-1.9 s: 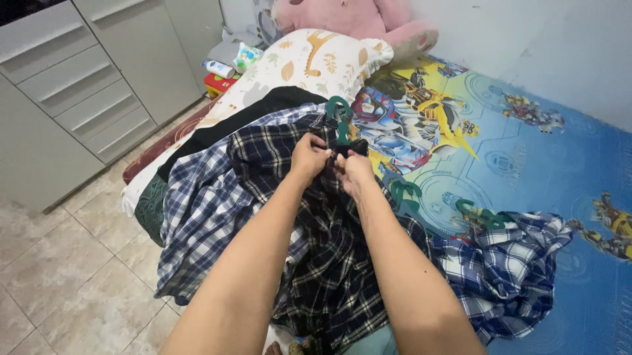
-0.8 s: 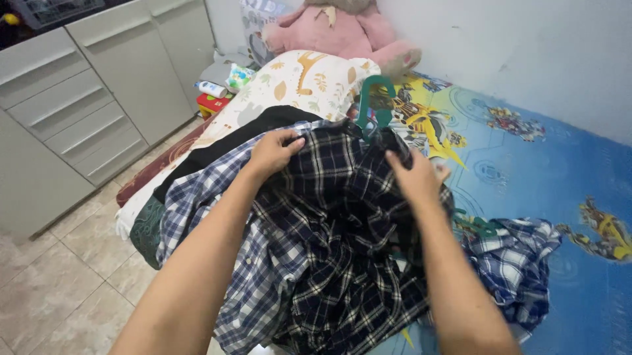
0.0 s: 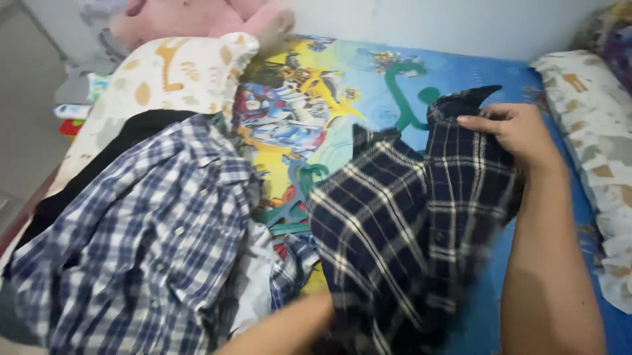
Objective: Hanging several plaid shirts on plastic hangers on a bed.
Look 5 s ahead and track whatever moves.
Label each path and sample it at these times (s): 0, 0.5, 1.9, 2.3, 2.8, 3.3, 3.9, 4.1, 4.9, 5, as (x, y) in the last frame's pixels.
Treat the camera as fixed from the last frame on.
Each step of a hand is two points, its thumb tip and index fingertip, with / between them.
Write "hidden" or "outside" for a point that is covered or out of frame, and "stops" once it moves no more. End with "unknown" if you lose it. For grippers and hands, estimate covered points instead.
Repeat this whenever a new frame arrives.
dark navy plaid shirt: (415, 222) (412, 240) (402, 236) (408, 243) (411, 217) (404, 227) (400, 219) (416, 197) (425, 182) (426, 180)
green plastic hanger: (410, 104) (406, 145) (386, 184) (401, 186) (403, 142) (378, 176) (375, 144) (392, 102) outside outside
green plastic hanger: hidden hidden hidden hidden hidden hidden (388, 152) (411, 102) (470, 7) outside
bright blue plaid shirt: (294, 264) hidden (444, 167) (448, 165) (461, 151) (452, 167) (452, 133) (498, 103) (543, 99) (550, 99)
bunch of green and red hangers: (294, 202) (294, 202) (321, 203) (345, 151) (333, 89) (299, 169) (310, 237) stops
gray-blue plastic hanger: (281, 209) (281, 209) (304, 200) (309, 150) (296, 73) (275, 162) (303, 156) stops
left hand: (328, 226)/(336, 221) (323, 235)/(324, 232) (318, 214)/(298, 193) (315, 158)/(308, 141) (290, 70)/(283, 58) (275, 152)/(267, 145) (372, 184)/(346, 158) (402, 140)/(391, 130) (443, 62)/(432, 42) (448, 52)/(440, 27)
right hand: (466, 119)/(486, 130) (434, 162)/(454, 156) (411, 197)/(412, 186) (425, 199)/(424, 187) (424, 162)/(426, 148) (392, 181)/(409, 159) (402, 157)/(404, 141) (426, 119)/(429, 102) (487, 55)/(498, 29) (480, 60)/(495, 34)

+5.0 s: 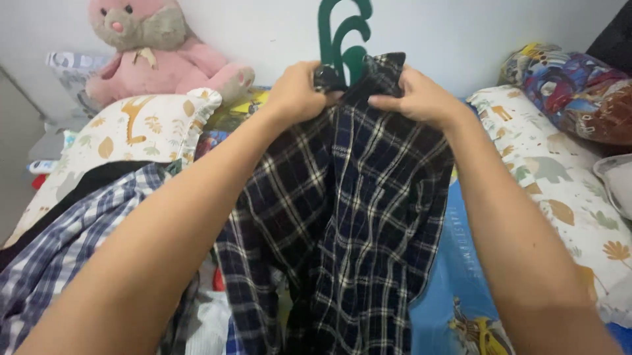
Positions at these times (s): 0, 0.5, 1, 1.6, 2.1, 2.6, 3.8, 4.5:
dark navy plaid shirt: (341, 212) (336, 225) (340, 223) (340, 167) (340, 135) (396, 215) (380, 221) (363, 235)
green plastic hanger: (334, 41) (334, 47) (326, 21) hidden hidden (348, 106) (353, 182) (347, 179)
bright blue plaid shirt: (418, 126) (450, 128) (468, 108) hidden hidden hidden (266, 252) (266, 252)
blue and white plaid shirt: (79, 237) (79, 237) (79, 237) (79, 237) (79, 237) (79, 237) (79, 237) (102, 278)
left hand: (337, 95)/(329, 75) (331, 101)/(336, 81) (341, 93)/(332, 56) unknown
right hand: (369, 100)/(383, 78) (356, 103)/(360, 74) (357, 95)/(355, 64) (465, 118)/(480, 95) (502, 275)/(509, 257) (522, 328)/(523, 323) (350, 247)/(352, 235) (286, 238)/(288, 231)

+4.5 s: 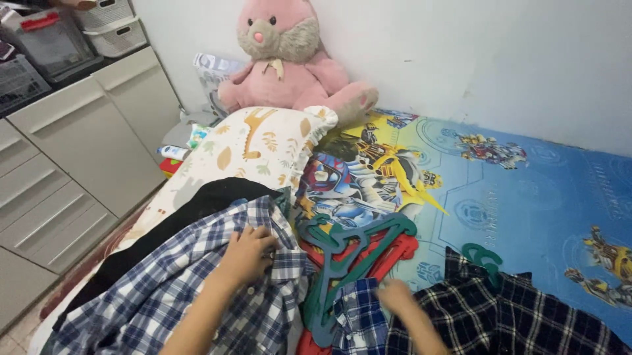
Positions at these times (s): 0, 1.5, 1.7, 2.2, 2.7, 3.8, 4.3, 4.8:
blue and white plaid shirt: (202, 291) (184, 301) (176, 298) (180, 297) (176, 292) (188, 274) (184, 269) (182, 272)
left hand: (268, 260)/(277, 244) (286, 249)/(285, 245) (285, 243)/(282, 239) (287, 240)/(282, 241) (283, 242)/(278, 240) (292, 235)/(290, 234) (287, 231)/(287, 230) (289, 232)/(287, 227)
right hand: (373, 289)/(376, 279) (291, 249)/(297, 250) (287, 249)/(293, 250) (289, 244)/(294, 246) (287, 246)/(292, 249) (295, 244)/(297, 241) (293, 237)/(300, 236) (295, 239)/(295, 245)

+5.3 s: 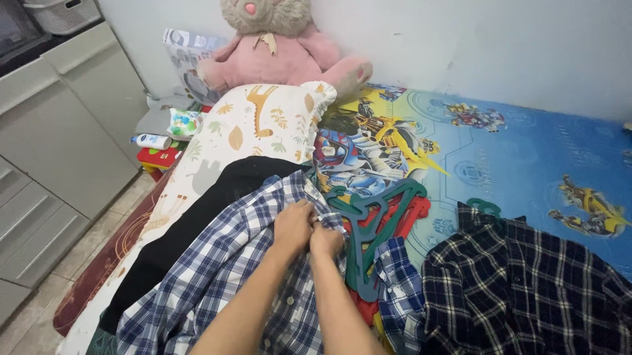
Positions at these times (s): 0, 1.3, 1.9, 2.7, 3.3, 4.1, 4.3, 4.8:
gray-blue plastic hanger: (365, 219) (365, 219) (365, 219) (365, 219) (365, 219) (365, 219) (365, 219) (375, 200)
blue and white plaid shirt: (237, 271) (239, 281) (245, 281) (238, 286) (240, 289) (239, 284) (245, 285) (241, 280)
left hand: (313, 221)/(311, 217) (316, 235)/(305, 226) (313, 238)/(306, 232) (303, 224)/(302, 223) (308, 233)/(301, 229) (299, 237)/(283, 217) (279, 210)/(269, 210) (283, 204)/(274, 206)
right hand: (314, 220)/(321, 234) (320, 237)/(318, 215) (315, 241)/(315, 238) (311, 236)/(311, 237) (312, 234)/(320, 224) (351, 251)/(347, 256) (357, 252)/(353, 258) (370, 215)/(369, 205)

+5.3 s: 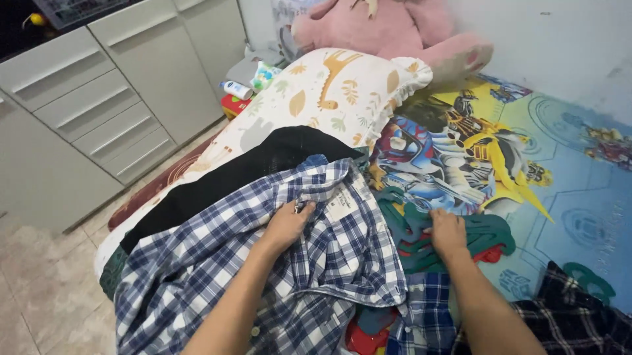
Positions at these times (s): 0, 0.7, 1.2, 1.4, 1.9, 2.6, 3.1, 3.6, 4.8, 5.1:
gray-blue plastic hanger: (430, 240) (580, 279) (579, 346) (498, 320) (457, 274) (426, 266) (380, 243) (382, 235) (351, 214) (339, 205)
blue and white plaid shirt: (257, 261) (250, 285) (254, 288) (252, 293) (249, 304) (265, 300) (263, 284) (266, 285) (266, 282) (259, 284)
left hand: (313, 204)/(306, 210) (324, 212)/(301, 195) (330, 200)/(318, 193) (335, 200)/(327, 194) (343, 225)/(344, 202) (250, 215)/(242, 205) (257, 155)/(265, 150) (338, 209)/(327, 202) (277, 193)/(278, 187) (269, 188)/(270, 179)
right hand: (426, 229)/(431, 215) (606, 281)/(630, 278) outside (523, 337)/(526, 321) (477, 275)/(480, 266) (440, 264)/(436, 255) (394, 238)/(391, 227) (393, 231)/(392, 222) (437, 284)/(424, 275) (440, 288)/(428, 272)

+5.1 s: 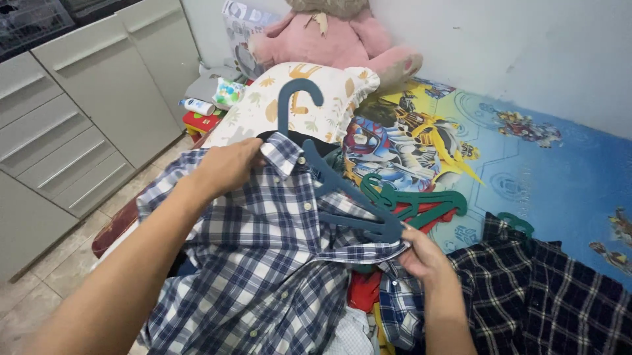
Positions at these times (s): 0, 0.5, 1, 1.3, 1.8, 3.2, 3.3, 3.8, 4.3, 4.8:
gray-blue plastic hanger: (316, 166) (335, 177) (309, 143) (341, 101) (300, 160) (297, 160) (294, 153) stops
blue and white plaid shirt: (257, 247) (261, 254) (267, 253) (279, 250) (263, 252) (269, 250) stops
left hand: (256, 162)/(257, 155) (268, 178)/(275, 162) (259, 159)/(251, 135) (283, 160)/(282, 134) (257, 162)/(249, 159) (265, 173)/(254, 153) (273, 179)/(269, 167) (299, 209)/(289, 203) (290, 200)/(288, 202) (294, 195)/(291, 198)
right hand: (399, 227)/(389, 219) (392, 220)/(390, 221) (329, 201)/(332, 197) (338, 175)/(337, 171) (342, 258)/(355, 260) (332, 216)/(340, 205) (320, 209)/(324, 205) (319, 185)/(324, 180) (293, 203)/(307, 198) (307, 199)/(304, 200)

